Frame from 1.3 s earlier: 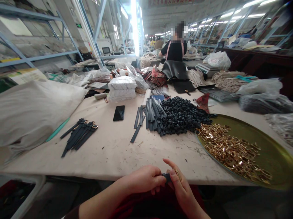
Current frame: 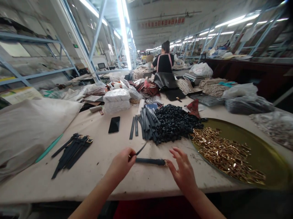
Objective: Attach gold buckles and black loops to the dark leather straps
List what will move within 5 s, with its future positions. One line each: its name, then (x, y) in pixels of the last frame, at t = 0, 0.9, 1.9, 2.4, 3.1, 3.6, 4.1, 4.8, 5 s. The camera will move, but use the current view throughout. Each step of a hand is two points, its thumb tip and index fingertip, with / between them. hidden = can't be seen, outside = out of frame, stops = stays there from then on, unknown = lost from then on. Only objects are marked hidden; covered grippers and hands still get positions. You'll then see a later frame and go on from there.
dark leather strap: (139, 151) (152, 181) (159, 190) (160, 180) (161, 180) (164, 182) (162, 183) (167, 180) (168, 182)
small black loop: hidden hidden (174, 167) (173, 170) (170, 174) (169, 177) (167, 181) stops
left hand: (134, 157)/(135, 158) (156, 170)/(157, 171) (166, 186)/(167, 184) (162, 178)/(165, 184) (162, 179)/(162, 186) (164, 184)/(164, 192) (165, 184)/(164, 194) (168, 185)/(165, 172) (169, 190)/(165, 174)
right hand: (169, 160)/(168, 151) (174, 142)/(175, 143) (174, 167)/(175, 167) (173, 170)/(174, 170) (172, 174)/(171, 174) (170, 177)/(170, 179) (171, 178)/(168, 179) stops

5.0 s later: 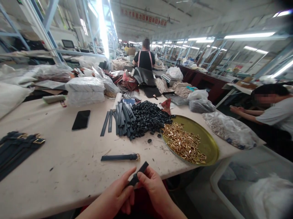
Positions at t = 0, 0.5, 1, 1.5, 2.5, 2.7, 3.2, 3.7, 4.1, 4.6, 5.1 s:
dark leather strap: (136, 178) (137, 175) (134, 165) (128, 170) (130, 175) (131, 174) (129, 173) (126, 172) (128, 172) (130, 176) (129, 174)
gold buckle: hidden hidden (141, 163) (137, 171) (137, 179) (137, 177) (135, 174) (134, 175) (136, 175) (134, 181) (135, 177)
left hand: (136, 186)/(135, 170) (137, 179)/(138, 187) (142, 166)/(140, 170) (133, 171)/(133, 175) (136, 179)/(135, 184) (134, 177)/(133, 185) (133, 176)/(133, 182) (133, 173)/(132, 177) (134, 175)/(135, 178) (132, 180)/(132, 186) (131, 177)/(132, 183)
right hand: (137, 176)/(135, 177) (171, 142)/(171, 145) (141, 163)/(143, 166) (136, 181)/(135, 185) (138, 182)/(139, 174) (138, 177)/(138, 174) (137, 171)/(137, 169) (133, 178)/(133, 171) (135, 177)/(136, 166) (133, 180)/(133, 180) (136, 176)/(137, 175)

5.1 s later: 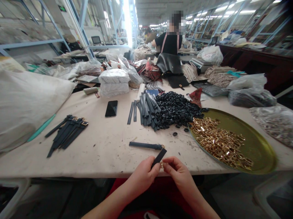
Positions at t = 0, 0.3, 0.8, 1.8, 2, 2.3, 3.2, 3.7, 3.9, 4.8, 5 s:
dark leather strap: (157, 161) (160, 165) (160, 169) (161, 165) (161, 165) (161, 165) (163, 171) (162, 163) (159, 158) (156, 161) (156, 162)
gold buckle: (162, 164) (167, 159) (165, 163) (160, 165) (159, 166) (159, 167) (161, 170) (161, 162) (160, 161) (156, 159) (156, 160)
small black loop: (175, 134) (175, 134) (175, 134) (175, 134) (175, 134) (175, 134) (175, 134) (175, 134) (175, 133) (161, 159) (160, 161)
left hand: (159, 163)/(159, 169) (158, 168)/(158, 177) (157, 171)/(155, 179) (162, 171)/(160, 173) (163, 167)/(159, 173) (162, 168)/(158, 172) (164, 174)/(161, 182) (163, 165)/(165, 163) (162, 159)/(163, 162) (160, 163)/(162, 160) (157, 164)/(160, 156)
right hand: (164, 164)/(164, 163) (169, 159)/(169, 156) (167, 161)/(167, 161) (161, 168)/(161, 167) (162, 167)/(161, 168) (163, 166)/(161, 168) (165, 173)/(167, 173) (169, 157)/(168, 159) (176, 136)/(175, 136) (164, 157)/(162, 156) (163, 159)/(160, 159)

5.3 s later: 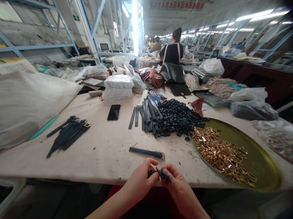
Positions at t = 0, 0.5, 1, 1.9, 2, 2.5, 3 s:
dark leather strap: (153, 173) (151, 175) (155, 176) (156, 188) (155, 189) (159, 187) (157, 183)
gold buckle: (158, 170) (163, 173) (168, 174) hidden hidden hidden hidden
small black loop: (161, 173) (157, 179) (158, 176) hidden hidden hidden hidden
left hand: (158, 172)/(159, 166) (158, 176)/(155, 176) (159, 181)/(160, 179) (155, 195)/(160, 186) (155, 194)/(160, 186) (156, 192)/(156, 196) (156, 190)/(155, 195)
right hand: (164, 169)/(162, 170) (161, 174)/(161, 179) (160, 173)/(162, 173) (160, 192)/(161, 194) (160, 191)/(159, 192) (164, 190)/(158, 185) (166, 184)/(160, 178)

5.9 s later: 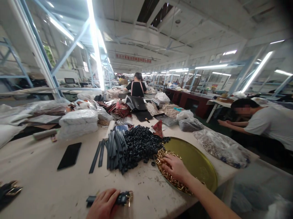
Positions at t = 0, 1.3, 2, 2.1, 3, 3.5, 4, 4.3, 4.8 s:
dark leather strap: (114, 198) (109, 204) (99, 201) stops
dark leather strap: (96, 156) (96, 156) (94, 154) (95, 162) outside (123, 204) (126, 210) (128, 198) (127, 201)
gold buckle: (130, 200) (127, 205) (124, 200) stops
small black loop: (153, 164) (153, 164) (153, 164) (153, 164) (147, 173) (133, 192) (127, 211) hidden hidden
left hand: (117, 202)/(121, 191) (111, 205)/(119, 193) (91, 159)/(91, 162) (93, 167)/(92, 169) (121, 210)/(128, 206) (122, 206)/(124, 218) (122, 213)/outside (125, 197)/(127, 206) (124, 198)/(125, 213)
right hand: (163, 165)/(162, 159) (172, 170)/(174, 164) unknown

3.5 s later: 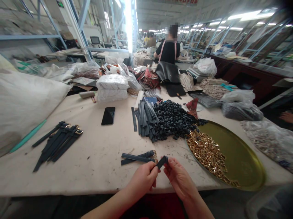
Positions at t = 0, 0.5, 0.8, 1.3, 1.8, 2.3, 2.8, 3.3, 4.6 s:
dark leather strap: (158, 166) (161, 172) (162, 163) (161, 165) (162, 160) (155, 165) (155, 169) (154, 173) (153, 159)
small black loop: (166, 159) (161, 172) hidden hidden hidden hidden hidden hidden hidden
gold buckle: hidden hidden hidden hidden (176, 147) (156, 163) (155, 168) (154, 172) (153, 153)
left hand: (158, 168)/(159, 176) (160, 174)/(160, 181) (161, 163)/(161, 168) (160, 163)/(160, 172) (162, 161)/(160, 168) (162, 168)/(159, 169) (158, 169)/(157, 176) (157, 174)/(156, 183) (157, 157)/(157, 162)
right hand: (168, 159)/(168, 160) (164, 170)/(161, 169) (166, 164)/(165, 159) (187, 137)/(190, 140) (178, 146)/(176, 146) (159, 164)/(158, 163) (160, 166)/(157, 171) (157, 173)/(156, 174) (164, 153)/(163, 158)

